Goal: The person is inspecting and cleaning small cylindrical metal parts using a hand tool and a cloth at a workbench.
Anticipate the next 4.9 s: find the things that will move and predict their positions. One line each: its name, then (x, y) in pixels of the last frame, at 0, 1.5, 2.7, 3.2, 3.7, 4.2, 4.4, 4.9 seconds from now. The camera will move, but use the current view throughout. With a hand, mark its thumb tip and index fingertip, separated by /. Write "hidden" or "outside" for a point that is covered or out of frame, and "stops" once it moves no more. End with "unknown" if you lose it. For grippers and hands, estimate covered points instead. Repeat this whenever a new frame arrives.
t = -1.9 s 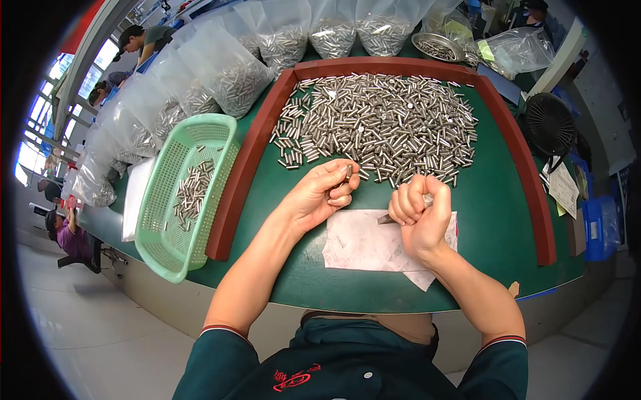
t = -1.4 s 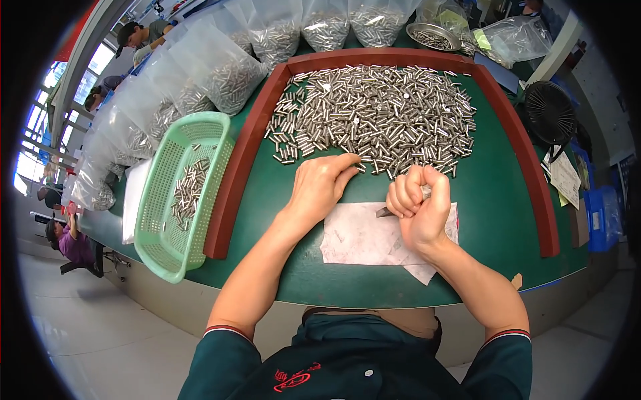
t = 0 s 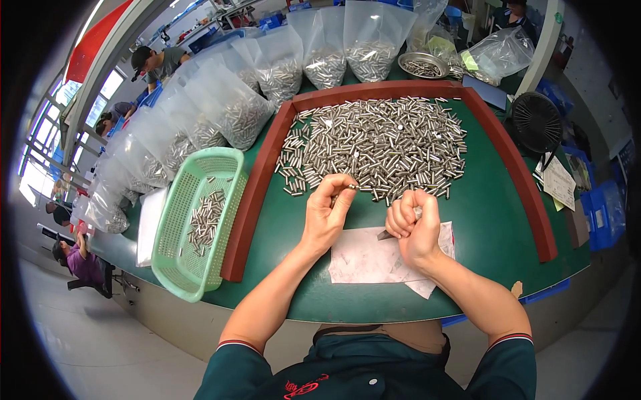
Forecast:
small metal pins (pinched bunch): (353, 187) (359, 196) (373, 238) stops
left hand: (350, 190)/(350, 186) (359, 200)/(367, 191) (369, 244)/(362, 239) stops

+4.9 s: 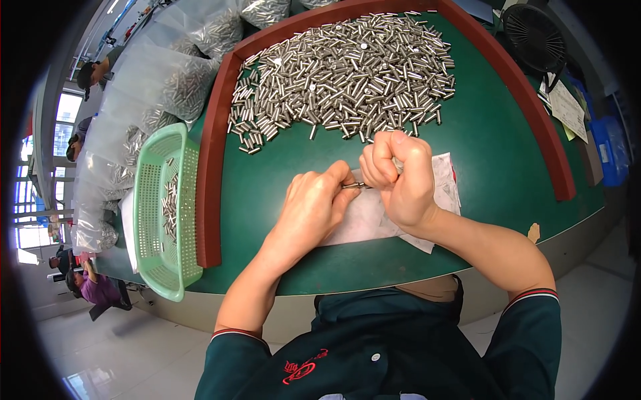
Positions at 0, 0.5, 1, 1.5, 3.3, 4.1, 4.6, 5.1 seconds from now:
small metal pins (pinched bunch): (353, 185) (151, 169) hidden hidden hidden hidden hidden hidden
left hand: (352, 190)/(343, 187) (149, 146)/(156, 145) (266, 132)/(261, 130) (310, 135)/(306, 126) (293, 130)/(304, 134) (203, 132)/(211, 115) (297, 152)/(315, 136) (289, 153)/(305, 137)
right hand: (391, 132)/(393, 175) (390, 136)/(398, 175) (394, 137)/(402, 172) (392, 137)/(401, 172) (400, 124)/(403, 165) unknown

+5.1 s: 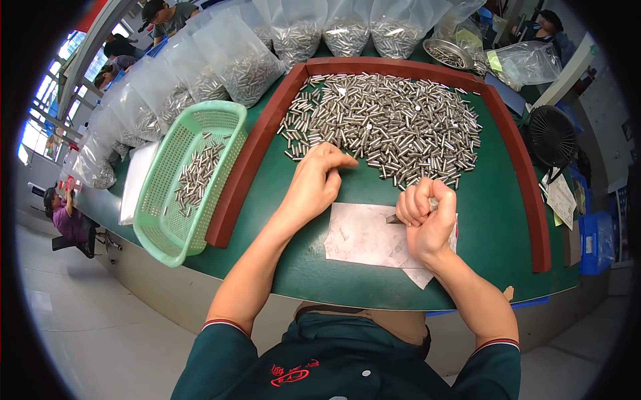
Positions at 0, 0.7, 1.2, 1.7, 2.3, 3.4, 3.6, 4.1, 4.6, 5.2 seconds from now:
small knife with taped handle: (406, 212) (406, 211) (418, 203) (422, 201) (415, 205) (413, 216) (416, 229) (397, 244) (387, 252) (376, 258)
left hand: (330, 173)/(348, 164) (240, 246)/(248, 233) (186, 298)/(192, 297) (201, 304)/(197, 289) (238, 328)/(220, 325) (330, 173)/(332, 165) (376, 167)/(385, 152) (419, 153)/(421, 138) (373, 161)/(375, 145) (461, 139)/(460, 127)

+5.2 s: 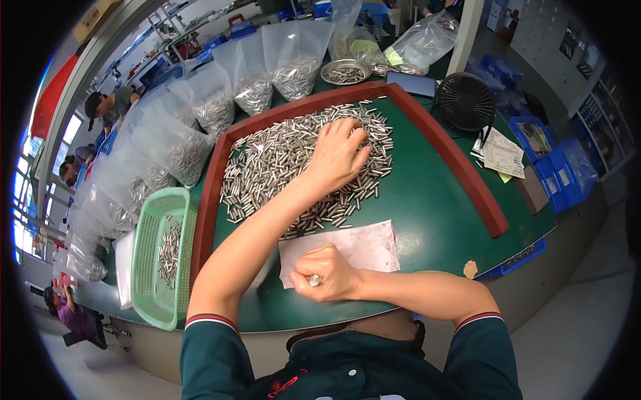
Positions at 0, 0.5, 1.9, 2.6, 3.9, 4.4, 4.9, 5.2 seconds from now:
small knife with taped handle: (314, 280) (309, 279) (315, 260) (324, 277) stops
left hand: (364, 150)/(361, 139) (354, 144)/(352, 135) (255, 199)/(250, 187) (251, 199)/(246, 188) unknown
right hand: (291, 276)/(310, 279) (290, 276)/(308, 278) (311, 306)/(312, 300) outside (445, 381)/(442, 395) (473, 367)/(469, 381) (499, 345)/(496, 358) (489, 341)/(485, 353)

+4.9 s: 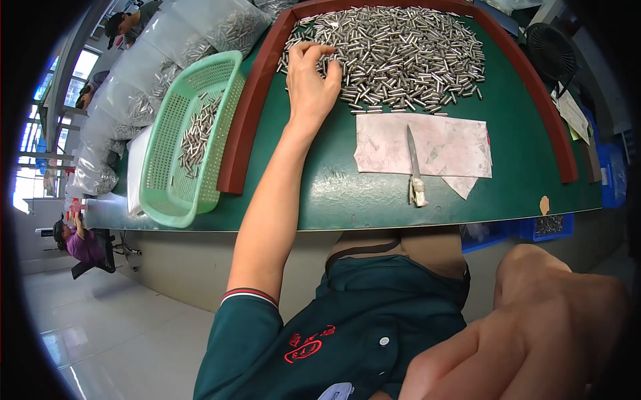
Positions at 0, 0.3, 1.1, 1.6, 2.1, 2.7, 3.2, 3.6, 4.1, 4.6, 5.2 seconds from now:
small knife with taped handle: (415, 168) (415, 168) (415, 168) (415, 168) (415, 168) (415, 168) (415, 168) (417, 160) (428, 115) (427, 104) (436, 121)
small metal pin: hidden hidden hidden hidden hidden hidden hidden (360, 113) (380, 126) (381, 127) (378, 117)
left hand: (331, 63)/(328, 53) (330, 63)/(327, 53) (332, 63)/(330, 57) (339, 104)/(335, 102) (338, 105)/(333, 105) (338, 104)/(333, 102) (346, 116)/(345, 111) (351, 117)/(347, 113) (372, 131)/(369, 128) (374, 133)/(369, 129) (371, 120)/(377, 116)
right hand: (581, 287)/(577, 301) (570, 282)/(565, 296) (440, 201)/(431, 183) (413, 202)/(416, 183) unknown

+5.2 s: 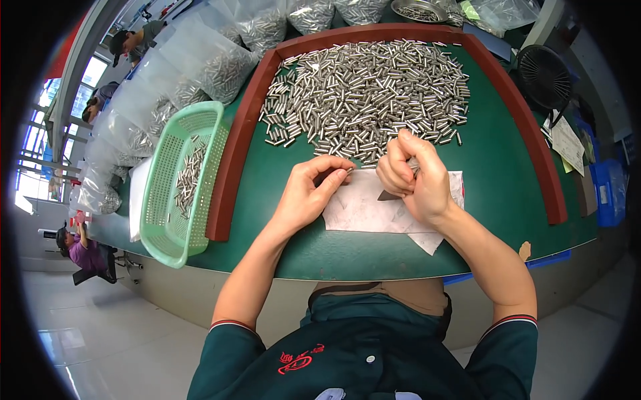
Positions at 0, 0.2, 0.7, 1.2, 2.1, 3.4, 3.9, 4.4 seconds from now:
small knife with taped handle: (398, 184) (399, 183) hidden hidden (374, 180) (383, 177) stops
small metal pin: (350, 171) (354, 173) (362, 184) (362, 184) (363, 182) (333, 157) (310, 145) (332, 155)
left hand: (343, 175)/(350, 169) (346, 177)/(348, 172) (356, 188)/(354, 184) (355, 187)/(353, 183) (356, 186)/(355, 182) (328, 159)/(325, 159) (303, 141)/(308, 145) (323, 154)/(323, 150)

